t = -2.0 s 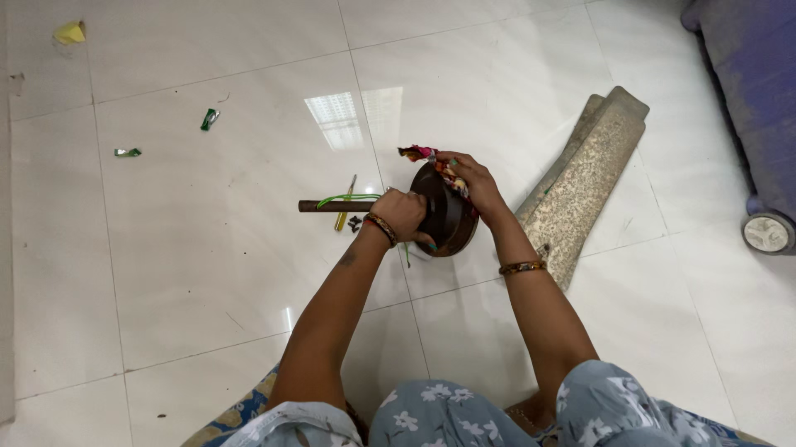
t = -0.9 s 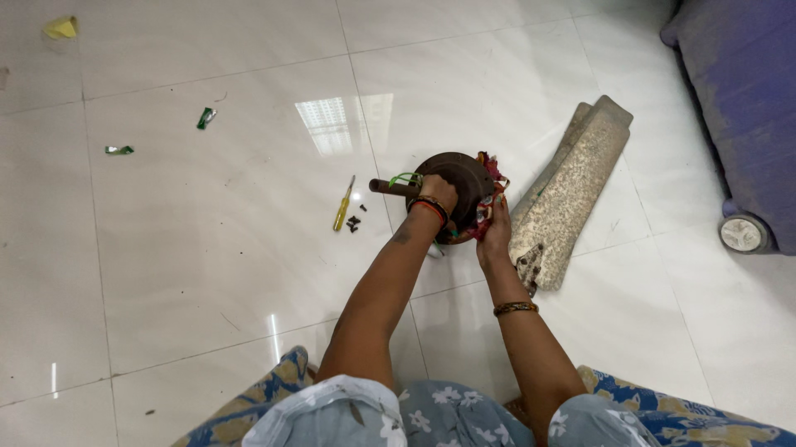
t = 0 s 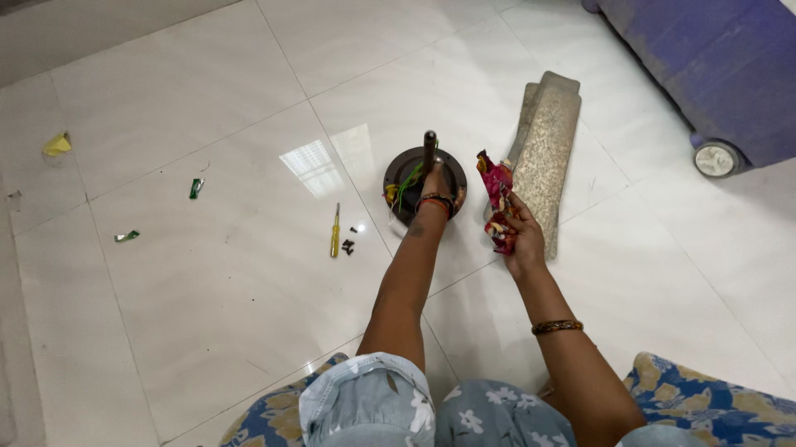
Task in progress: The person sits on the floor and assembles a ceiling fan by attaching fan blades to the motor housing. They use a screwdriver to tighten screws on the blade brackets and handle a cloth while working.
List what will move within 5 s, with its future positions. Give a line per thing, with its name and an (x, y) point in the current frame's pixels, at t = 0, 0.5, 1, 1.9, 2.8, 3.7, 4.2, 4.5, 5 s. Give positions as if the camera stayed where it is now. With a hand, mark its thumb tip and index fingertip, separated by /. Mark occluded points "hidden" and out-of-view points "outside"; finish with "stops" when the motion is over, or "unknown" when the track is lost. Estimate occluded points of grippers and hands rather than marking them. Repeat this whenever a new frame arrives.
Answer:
dark brown fan motor housing with rod: (424, 185) (434, 179) (429, 190) (429, 190) (429, 190) (429, 190) (429, 190) (420, 199) (417, 201)
red patterned cloth: (498, 201) (564, 226) (603, 244) (641, 258) (521, 293) (381, 285) (329, 254) stops
speckled beige fan blade: (547, 164) (547, 164) (544, 158) (584, 145) (469, 114) (277, 274) (222, 233) (220, 240) (211, 246)
left hand: (439, 195)/(435, 184) (462, 204)/(467, 181) (507, 233)/(490, 214) (525, 237)/(525, 236) (362, 157)/(449, 139) (322, 329)/(369, 273) (297, 268)/(332, 216) (293, 264)/(319, 206) (288, 270)/(316, 213)
right hand: (510, 215)/(508, 191) (539, 234)/(536, 214) (569, 238)/(566, 233) (550, 233)/(552, 234) (483, 203)/(483, 194) (405, 288)/(399, 286) (399, 248)/(407, 241) (385, 231)/(394, 193) (397, 242)/(396, 202)

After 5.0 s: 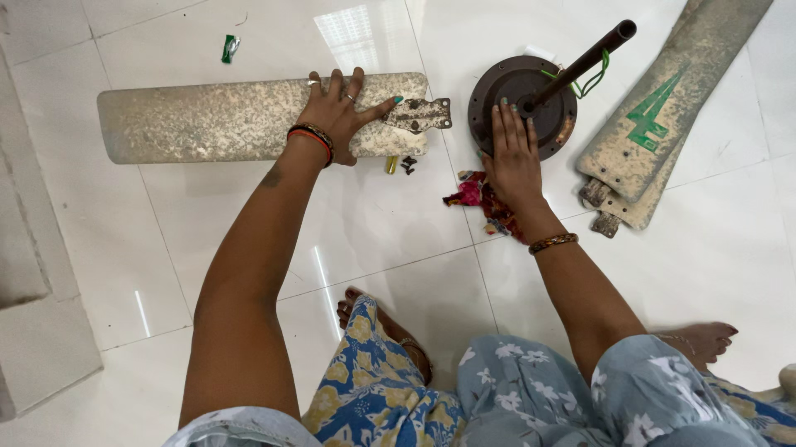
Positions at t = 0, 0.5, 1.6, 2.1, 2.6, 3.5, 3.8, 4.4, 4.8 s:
speckled beige fan blade: (267, 120) (262, 129) (311, 150) (319, 162) (320, 166) (325, 171) (325, 175) stops
small dark screw: hidden hidden (500, 122) (482, 115) (476, 115) stops
left hand: (350, 165)/(395, 101) (344, 171)/(388, 107) (390, 185)/(429, 121) (395, 193)/(427, 122) (396, 195)/(427, 124) (402, 197)/(426, 125) stops
right hand: (481, 156)/(497, 107) (462, 170)/(452, 145) (505, 129)/(502, 116) (488, 119)/(484, 106) stops

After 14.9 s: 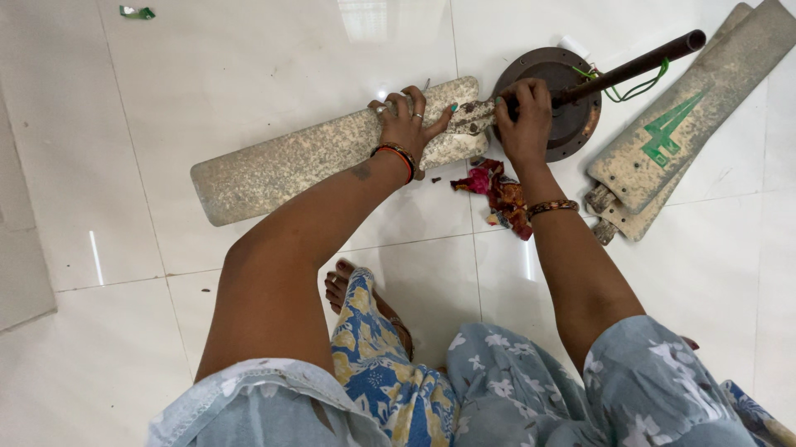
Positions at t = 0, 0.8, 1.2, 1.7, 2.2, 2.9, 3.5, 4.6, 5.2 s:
speckled beige fan blade: (340, 151) (339, 152) (339, 152) (339, 152) (338, 152) (335, 148) (337, 140) (324, 143) (327, 143)
right hand: (499, 102)/(507, 98) (497, 99)/(511, 94) (497, 103)/(505, 100) (496, 99)/(511, 94) (496, 97)/(508, 98) (474, 194)/(470, 184) (564, 212)/(569, 191) (412, 160)/(413, 131) (514, 180)/(507, 167)

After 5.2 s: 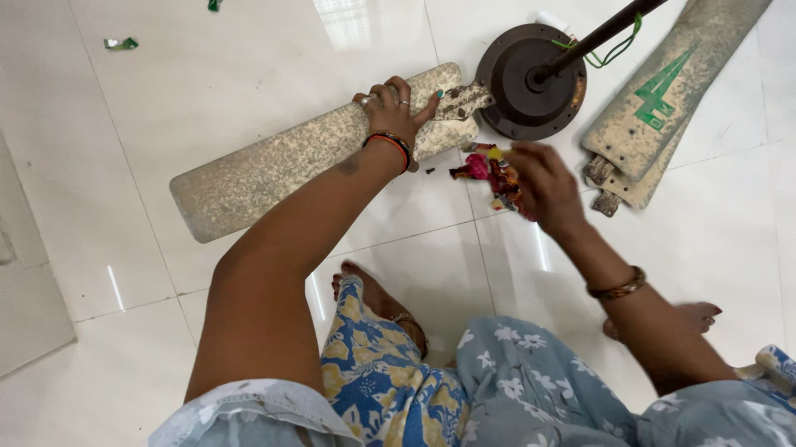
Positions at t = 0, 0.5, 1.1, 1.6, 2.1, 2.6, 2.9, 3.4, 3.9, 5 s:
yellow screwdriver: (495, 154) (502, 78) (498, 74) (496, 74) (497, 78) (491, 74) hidden hidden hidden (489, 80)
right hand: (514, 170)/(507, 157) (538, 83)/(508, 75) (527, 78)/(505, 65) (517, 76)/(519, 63) (514, 76)/(514, 61) (511, 71)/(513, 50) (512, 64)/(504, 50) (517, 80)/(530, 68) (502, 86)/(524, 94) (505, 81)/(530, 97)

